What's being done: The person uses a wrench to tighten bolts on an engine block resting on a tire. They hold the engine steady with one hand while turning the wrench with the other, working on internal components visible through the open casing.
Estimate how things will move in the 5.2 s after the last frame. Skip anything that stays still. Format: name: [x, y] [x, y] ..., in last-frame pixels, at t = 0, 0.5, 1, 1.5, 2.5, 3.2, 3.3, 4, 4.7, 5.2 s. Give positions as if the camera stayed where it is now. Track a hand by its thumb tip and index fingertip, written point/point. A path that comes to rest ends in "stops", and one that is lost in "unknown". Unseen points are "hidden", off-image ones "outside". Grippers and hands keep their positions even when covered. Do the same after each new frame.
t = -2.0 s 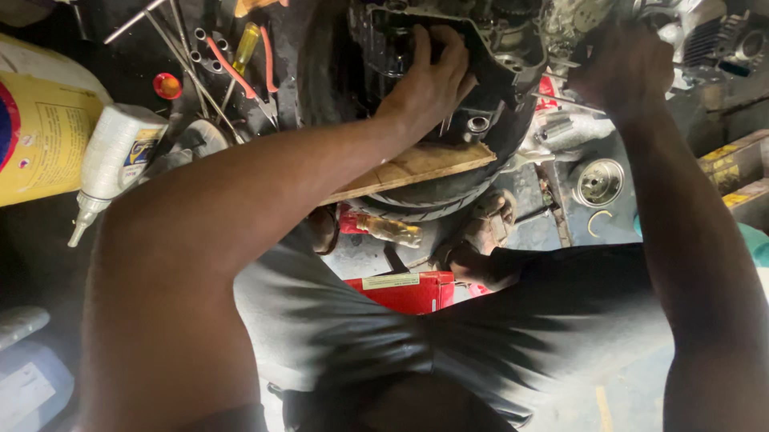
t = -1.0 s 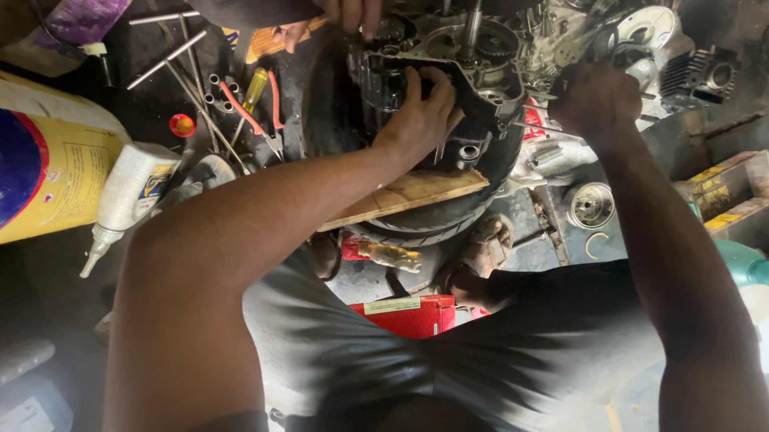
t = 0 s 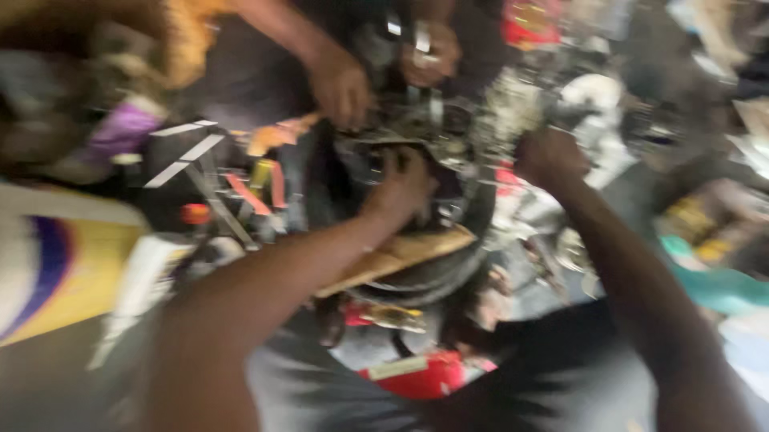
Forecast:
left hand: [427, 204]/[426, 174] [413, 192]/[429, 171] [400, 193]/[421, 168] [414, 193]/[435, 174] [405, 191]/[424, 167] [394, 196]/[432, 169] [390, 199]/[434, 173] [393, 198]/[434, 173] [402, 195]/[432, 173] [390, 200]/[432, 175]

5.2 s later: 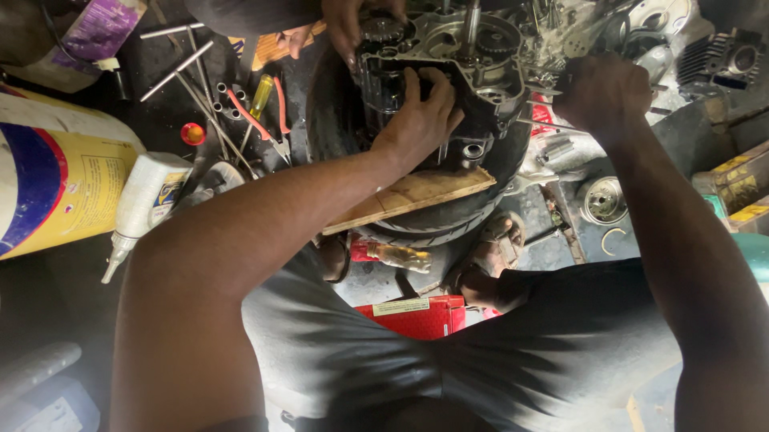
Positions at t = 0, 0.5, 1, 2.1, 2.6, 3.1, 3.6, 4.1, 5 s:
left hand: [408, 133]/[458, 105] [410, 131]/[457, 104] [433, 125]/[454, 100] [409, 135]/[458, 107] [414, 132]/[456, 104] [413, 132]/[456, 106] [414, 133]/[453, 101] [415, 132]/[454, 104] [406, 136]/[455, 108]

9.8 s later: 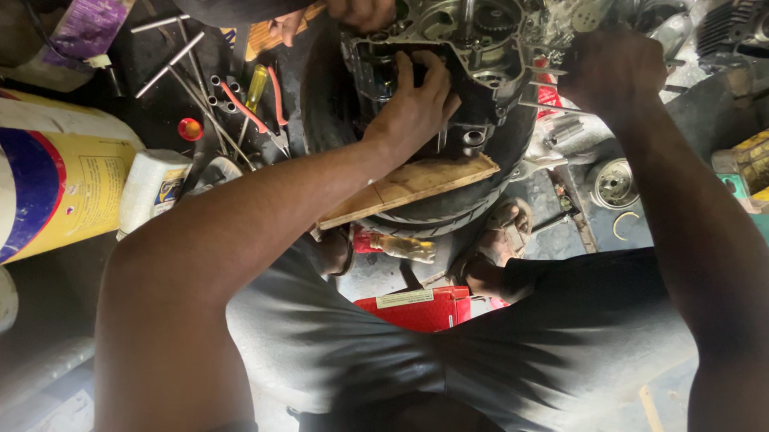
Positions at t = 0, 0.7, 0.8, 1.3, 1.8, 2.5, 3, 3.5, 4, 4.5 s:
left hand: [405, 121]/[454, 91] [413, 120]/[452, 85] [409, 119]/[453, 89] [407, 118]/[450, 86] [409, 121]/[454, 94] [407, 117]/[450, 89] [425, 116]/[445, 85] [425, 118]/[443, 80] [422, 96]/[361, 94] [437, 92]/[360, 98]

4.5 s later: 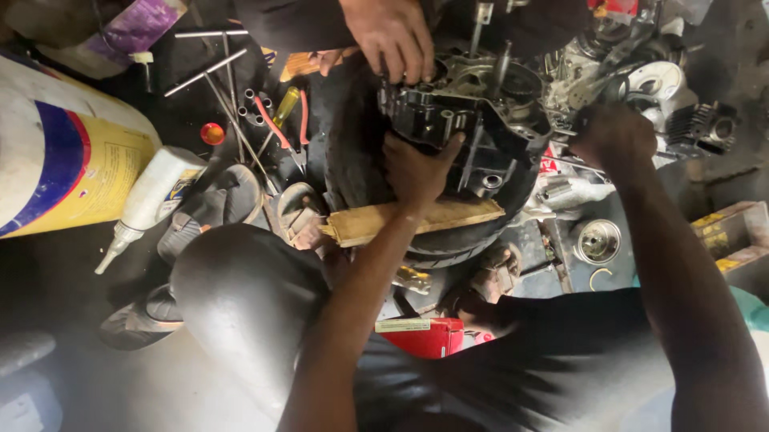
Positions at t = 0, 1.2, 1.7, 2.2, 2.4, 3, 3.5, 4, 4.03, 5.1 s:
right hand: [576, 136]/[581, 125] [582, 131]/[593, 110] [578, 131]/[596, 114] [581, 136]/[599, 115] [589, 147]/[597, 120] [585, 151]/[591, 127] [585, 150]/[594, 133] [588, 152]/[594, 134] [589, 151]/[595, 134] [580, 148]/[592, 131]

